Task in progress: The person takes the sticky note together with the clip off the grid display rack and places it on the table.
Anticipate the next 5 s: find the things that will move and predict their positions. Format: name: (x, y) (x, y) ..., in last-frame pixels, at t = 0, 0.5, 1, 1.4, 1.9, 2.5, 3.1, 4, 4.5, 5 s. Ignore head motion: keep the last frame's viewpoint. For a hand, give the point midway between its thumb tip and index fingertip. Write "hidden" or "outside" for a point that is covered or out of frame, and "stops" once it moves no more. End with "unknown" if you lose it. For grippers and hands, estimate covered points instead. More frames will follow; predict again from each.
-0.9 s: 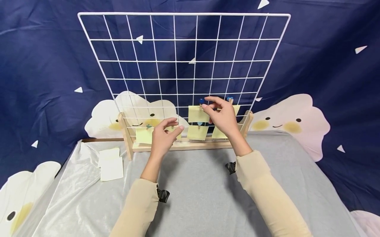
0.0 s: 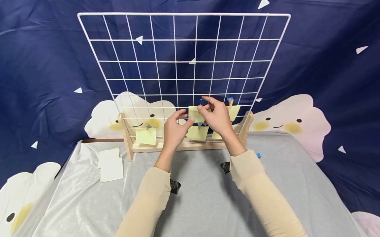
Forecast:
yellow sticky note: (197, 115) (196, 114) (197, 115) (198, 115) (195, 115) (187, 119) (178, 122) (166, 128) (160, 132) (154, 135)
left hand: (194, 114) (197, 114) (197, 113) (196, 112) (191, 112) (182, 115) (173, 117) (161, 121) (153, 126) (147, 129)
right hand: (204, 101) (204, 102) (204, 103) (204, 103) (207, 101) (210, 101) (214, 105) (221, 110) (225, 115) (231, 118)

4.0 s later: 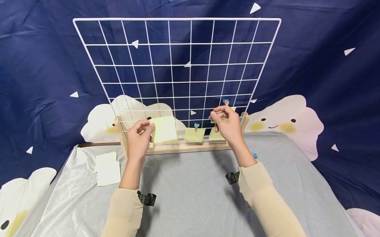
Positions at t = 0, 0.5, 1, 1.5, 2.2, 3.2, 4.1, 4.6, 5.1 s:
yellow sticky note: (163, 130) (157, 134) (150, 137) (148, 145) (141, 154) (130, 167) (124, 175) (123, 178) (123, 178)
wooden clip with dark blue decoration: hidden hidden hidden hidden hidden (245, 141) (247, 146) (246, 153) (246, 154)
left hand: (157, 124) (150, 128) (144, 132) (142, 140) (136, 149) (126, 160) (121, 168) (119, 172) (117, 173)
right hand: (216, 112) (221, 116) (227, 119) (233, 125) (242, 131) (250, 137) (254, 143) (253, 149) (253, 151)

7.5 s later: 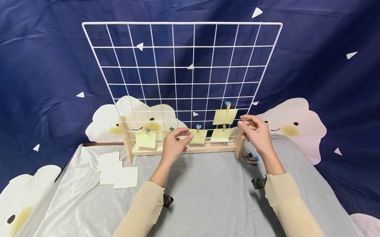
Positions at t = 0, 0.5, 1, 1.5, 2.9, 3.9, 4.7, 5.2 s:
yellow sticky note: (225, 117) (225, 117) (225, 117) (225, 117) (223, 117) (216, 118) (197, 126) (187, 133)
wooden clip with light blue heart: (228, 106) (228, 106) (228, 106) (228, 106) (229, 106) (230, 104) (233, 114) (238, 123)
left hand: (195, 133) (210, 127) (217, 120) (220, 117) (222, 114) (211, 114) (193, 122) (181, 127)
right hand: (243, 120) (239, 111) (235, 107) (231, 106) (233, 103) (234, 101) (237, 113) (242, 121)

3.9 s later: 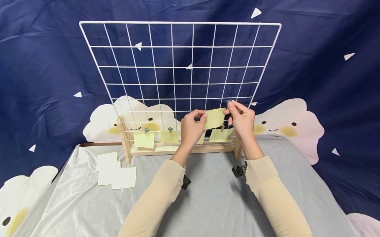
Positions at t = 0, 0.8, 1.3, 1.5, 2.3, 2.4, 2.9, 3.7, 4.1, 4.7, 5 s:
yellow sticky note: (215, 118) (196, 126) (186, 134) (182, 137) (167, 147) (165, 148) (153, 155) (141, 165) (141, 168) stops
wooden clip with light blue heart: (229, 104) (232, 115) (237, 123) (238, 126) (244, 136) (245, 137) (250, 144) (251, 150) (252, 153) (252, 156) (253, 156)
left hand: (210, 114) (191, 122) (180, 128) (176, 130) (162, 141) (159, 142) (148, 149) (137, 158) (138, 161) (137, 164) (137, 164)
right hand: (233, 101) (236, 113) (241, 121) (242, 125) (247, 135) (247, 136) (253, 142) (253, 150) (254, 152) (256, 157) (257, 157)

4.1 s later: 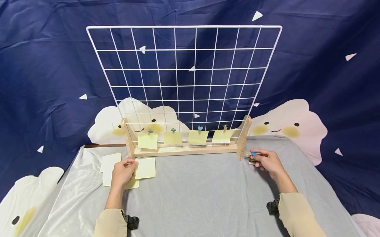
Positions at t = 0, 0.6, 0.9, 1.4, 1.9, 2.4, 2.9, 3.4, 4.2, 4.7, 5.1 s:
left hand: (141, 162) (141, 165) (141, 165) (140, 165) (142, 164) (141, 160) (150, 156) (168, 153) (190, 150) (201, 146) (206, 143)
right hand: (256, 153) (258, 158) (259, 158) (260, 155) (258, 153) (256, 149) (252, 144) (248, 139) (241, 135) (237, 132) (235, 130)

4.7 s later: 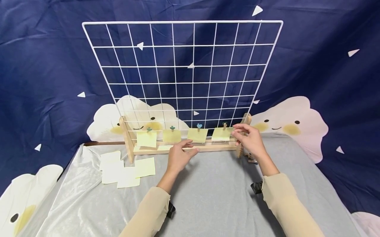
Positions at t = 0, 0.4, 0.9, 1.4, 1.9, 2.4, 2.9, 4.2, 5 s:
yellow sticky note: (221, 134) (221, 134) (221, 134) (221, 134) (221, 134) (223, 135) (223, 137) (220, 139) (205, 143)
left hand: (200, 145) (206, 141) (213, 138) (218, 135) (220, 135) (221, 135) (221, 136) (215, 139) (201, 144)
right hand: (237, 130) (235, 128) (232, 125) (230, 125) (229, 124) (230, 125) (232, 127) (234, 126) (236, 127)

